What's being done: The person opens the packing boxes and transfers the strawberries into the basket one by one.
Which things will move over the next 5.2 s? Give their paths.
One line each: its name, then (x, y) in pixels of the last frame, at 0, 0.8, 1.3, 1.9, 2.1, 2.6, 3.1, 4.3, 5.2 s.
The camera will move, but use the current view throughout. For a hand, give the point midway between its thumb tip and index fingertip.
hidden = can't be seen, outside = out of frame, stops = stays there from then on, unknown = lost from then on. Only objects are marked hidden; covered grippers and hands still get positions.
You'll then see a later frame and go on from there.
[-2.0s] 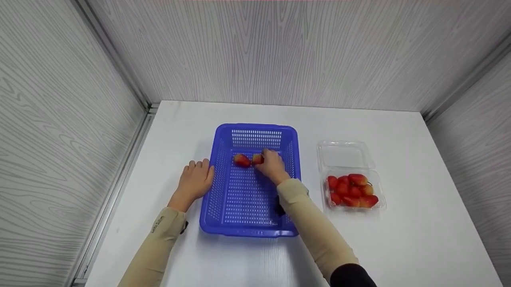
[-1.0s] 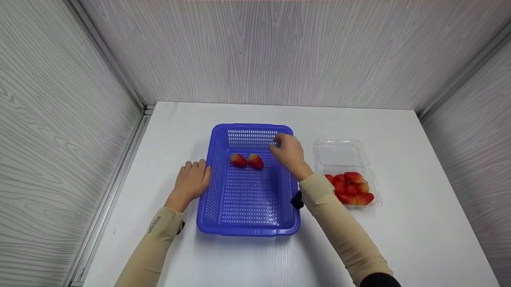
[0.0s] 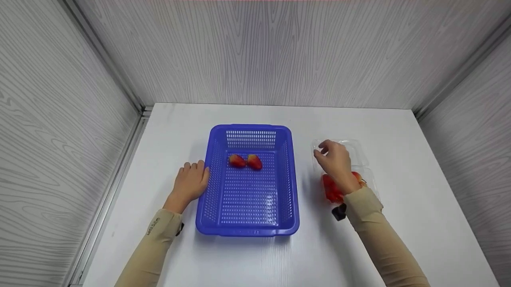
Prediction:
small red strawberry: (327, 181) (327, 181) (327, 181) (328, 182) (328, 182) (329, 181) (333, 177) (295, 156) (267, 154)
right hand: (314, 145) (333, 175) (325, 176) (323, 178) (323, 179) (323, 177) (328, 172) (290, 152) (266, 153)

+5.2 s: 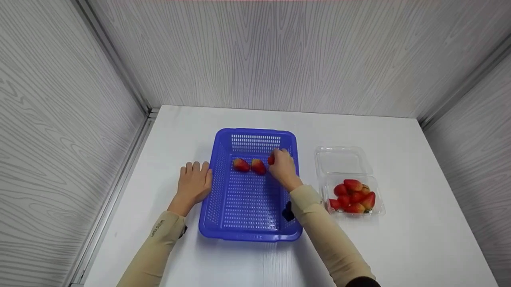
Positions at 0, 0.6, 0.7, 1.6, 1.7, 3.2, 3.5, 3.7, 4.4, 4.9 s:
small red strawberry: (271, 159) hidden hidden hidden hidden (273, 170) stops
right hand: (270, 158) (269, 161) (269, 162) (269, 163) (269, 163) (283, 152) (299, 153) (307, 155) (347, 173) (347, 183)

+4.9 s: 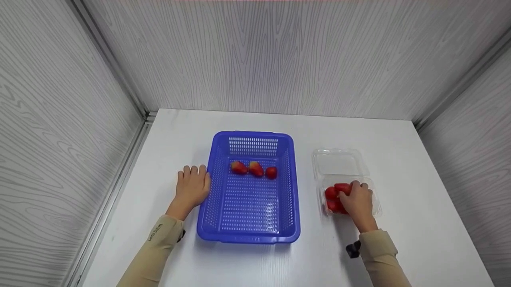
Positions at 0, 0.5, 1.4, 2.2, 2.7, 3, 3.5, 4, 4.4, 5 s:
red strawberry with yellow top: (343, 188) (339, 189) (335, 188) (336, 190) (339, 188) (340, 187) (341, 186) (335, 178) (324, 172) (297, 164)
right hand: (344, 184) (341, 186) (337, 186) (334, 187) (333, 185) (334, 185) (334, 183) (326, 174) (315, 169) (289, 161)

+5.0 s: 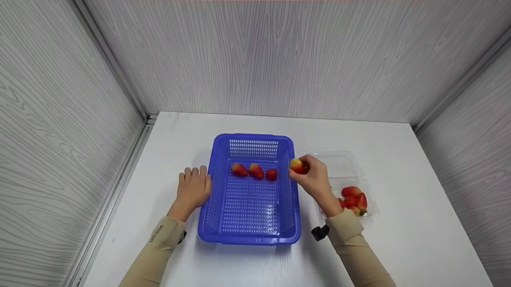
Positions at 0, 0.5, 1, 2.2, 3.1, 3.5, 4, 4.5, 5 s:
red strawberry with yellow top: (298, 166) (273, 164) (253, 170) (240, 183) stops
right hand: (289, 163) (265, 163) (247, 169) (239, 180) (236, 182) (236, 181) (237, 181) (246, 175) (284, 164)

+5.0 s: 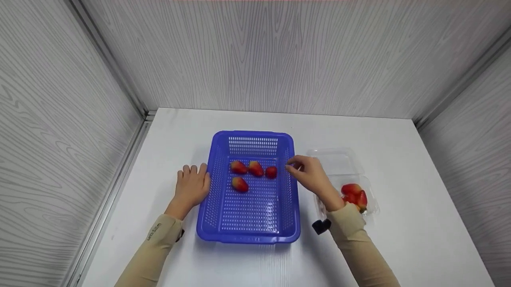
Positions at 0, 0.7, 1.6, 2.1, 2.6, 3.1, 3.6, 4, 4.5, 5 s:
small red strawberry with stem: (326, 197) (326, 197) (327, 194) (330, 193) (329, 187) (317, 177) (299, 172) (280, 171) (264, 171) (258, 174)
right hand: (283, 162) (327, 186) (322, 190) (324, 188) (322, 181) (310, 172) (292, 167) (273, 166) (258, 168) (252, 172)

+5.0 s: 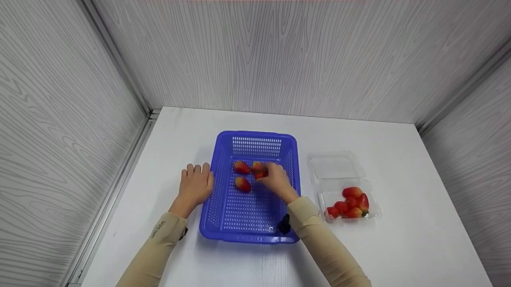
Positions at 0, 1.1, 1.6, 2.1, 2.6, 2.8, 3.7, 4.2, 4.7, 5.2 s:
small red strawberry with stem: (261, 175) (259, 187) stops
right hand: (255, 173) (256, 182) (256, 182) (257, 182) (264, 169) (271, 164) (326, 170) (347, 186) (345, 185) (340, 186)

